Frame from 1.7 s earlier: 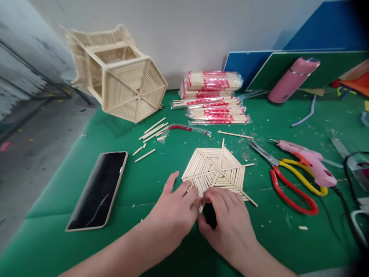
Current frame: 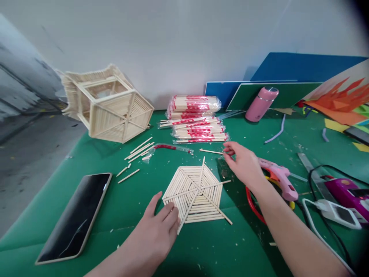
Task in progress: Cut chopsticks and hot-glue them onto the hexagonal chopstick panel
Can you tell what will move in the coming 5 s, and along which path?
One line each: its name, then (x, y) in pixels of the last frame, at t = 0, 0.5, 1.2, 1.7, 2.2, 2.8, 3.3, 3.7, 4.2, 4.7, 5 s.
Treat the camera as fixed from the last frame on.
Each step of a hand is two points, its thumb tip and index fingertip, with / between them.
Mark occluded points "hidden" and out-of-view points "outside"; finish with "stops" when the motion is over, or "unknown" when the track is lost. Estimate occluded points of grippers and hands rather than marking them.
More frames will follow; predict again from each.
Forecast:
cut wooden chopstick piece: (214, 152) (213, 151) (204, 169) (202, 231) (205, 225) (201, 226) (202, 223) (206, 221) (205, 221) (208, 228) (222, 221)
left hand: (179, 223)/(179, 221) (178, 226)/(179, 222) (176, 226)/(180, 222) (171, 236)/(180, 224) (173, 230)/(182, 224) (175, 229)/(181, 225) (175, 228)/(181, 225) (174, 227)/(183, 223) (172, 230)/(182, 223) (173, 232)/(182, 223) (172, 236)/(180, 224)
right hand: (227, 154)/(225, 146) (214, 155)/(213, 149) (214, 176)/(204, 171) (213, 236)/(203, 229) (227, 228)/(229, 205) (218, 224)/(213, 204) (218, 224)/(215, 202) (231, 224)/(232, 201) (230, 226)/(224, 223) (228, 231)/(227, 235) (239, 228)/(236, 228)

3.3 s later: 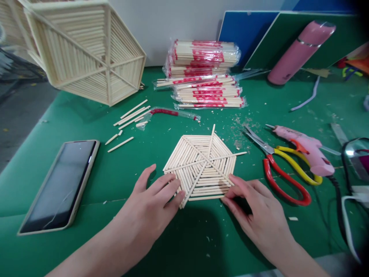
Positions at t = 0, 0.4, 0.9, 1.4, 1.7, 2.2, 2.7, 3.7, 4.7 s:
cut wooden chopstick piece: (210, 197) (214, 195) (213, 195) (216, 202) (235, 196) (268, 165) (238, 219) (149, 157) hidden
pink hot glue gun: (306, 146) (306, 146) (306, 146) (306, 146) (306, 146) (306, 146) (306, 146) (300, 126) (299, 127)
left hand: (176, 202)/(184, 198) (176, 202)/(186, 197) (173, 204)/(185, 196) (174, 206)/(185, 196) (173, 209)/(183, 198) (174, 203)/(189, 192) (213, 220)/(216, 216) (162, 160)/(162, 184) unknown
right hand: (229, 198)/(227, 175) (244, 198)/(248, 174) (243, 200)/(236, 197) (240, 206)/(238, 209) (257, 204)/(251, 203) (281, 190)/(272, 180) (256, 226)/(266, 238) (312, 143)/(317, 132) (303, 204)/(308, 203)

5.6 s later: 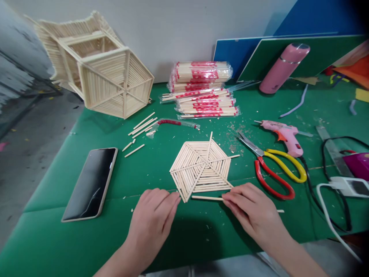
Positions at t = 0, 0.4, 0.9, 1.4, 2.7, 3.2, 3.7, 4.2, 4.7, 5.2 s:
cut wooden chopstick piece: (214, 199) (207, 194) (218, 211) (211, 205) (211, 205) (211, 204) (211, 204) (207, 201) (243, 180) (243, 178)
left hand: (176, 202)/(180, 199) (208, 207)/(217, 197) (211, 209)/(213, 209) (189, 206)/(198, 203) (193, 208)/(201, 204) (190, 206)/(198, 204) (192, 207)/(201, 203) (181, 207)/(191, 201) (210, 186)/(221, 182) (226, 181)/(232, 181)
right hand: (230, 204)/(223, 200) (218, 211)/(214, 213) (232, 212)/(223, 207) (242, 192)/(237, 187) (237, 192)/(232, 188) (238, 193)/(234, 188) (238, 192)/(232, 187) (237, 195)/(233, 190) (237, 193)/(233, 190) (238, 192)/(234, 189)

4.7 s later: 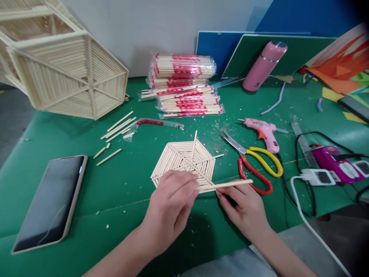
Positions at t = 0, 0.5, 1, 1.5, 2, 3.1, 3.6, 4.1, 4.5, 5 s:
cut wooden chopstick piece: (225, 185) (226, 180) (230, 183) (202, 205) (191, 203) (194, 197) stops
left hand: (192, 194)/(203, 189) (210, 185)/(216, 184) (210, 185)/(218, 184) (178, 209)/(188, 203) (169, 209)/(174, 204) (171, 204)/(178, 203) (172, 205)/(177, 204) (174, 205)/(177, 204) (174, 209)/(179, 203) (173, 204)/(176, 204)
right hand: (221, 194)/(217, 191) (222, 193)/(218, 190) (232, 197)/(228, 190) (237, 200)/(234, 189) (214, 205)/(206, 199) (226, 198)/(221, 189) stops

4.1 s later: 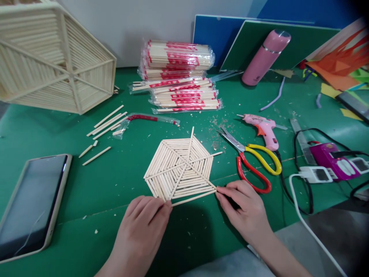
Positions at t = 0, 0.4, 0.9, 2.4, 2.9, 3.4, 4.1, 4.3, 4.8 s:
cut wooden chopstick piece: (191, 199) (192, 198) (191, 197) (192, 196) (192, 196) (191, 196) (192, 195) (192, 197) (186, 211)
left hand: (168, 209)/(173, 207) (169, 213)/(174, 205) (167, 207)/(171, 207) (166, 204)/(171, 209) (167, 206)/(172, 206) (167, 205)/(172, 204) (165, 206)/(173, 208) (164, 209)/(172, 205) (152, 231)/(165, 223)

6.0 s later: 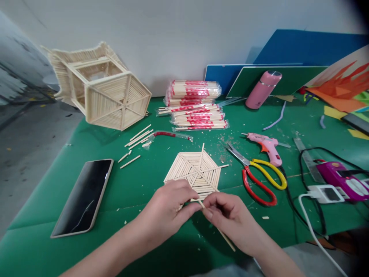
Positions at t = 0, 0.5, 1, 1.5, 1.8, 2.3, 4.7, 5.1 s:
cut wooden chopstick piece: (217, 226) (210, 196) (208, 201) (197, 188) (194, 184) (189, 181) hidden hidden
red and yellow scissors: (254, 170) (254, 170) (253, 169) (259, 175) (246, 193) (225, 203) (225, 214) (224, 212)
left hand: (199, 203)/(201, 205) (211, 197)/(217, 197) (209, 200)/(209, 219) (198, 185)/(198, 203) (195, 179)/(197, 197) (190, 182)/(197, 187) (195, 200)/(203, 211) (195, 201)/(203, 207)
right hand: (204, 210)/(206, 216) (209, 202)/(204, 202) (259, 180)/(259, 170) (270, 177)/(268, 171) (255, 201)/(245, 179) (225, 228)/(223, 196) (223, 238)/(220, 198) (222, 234)/(217, 198)

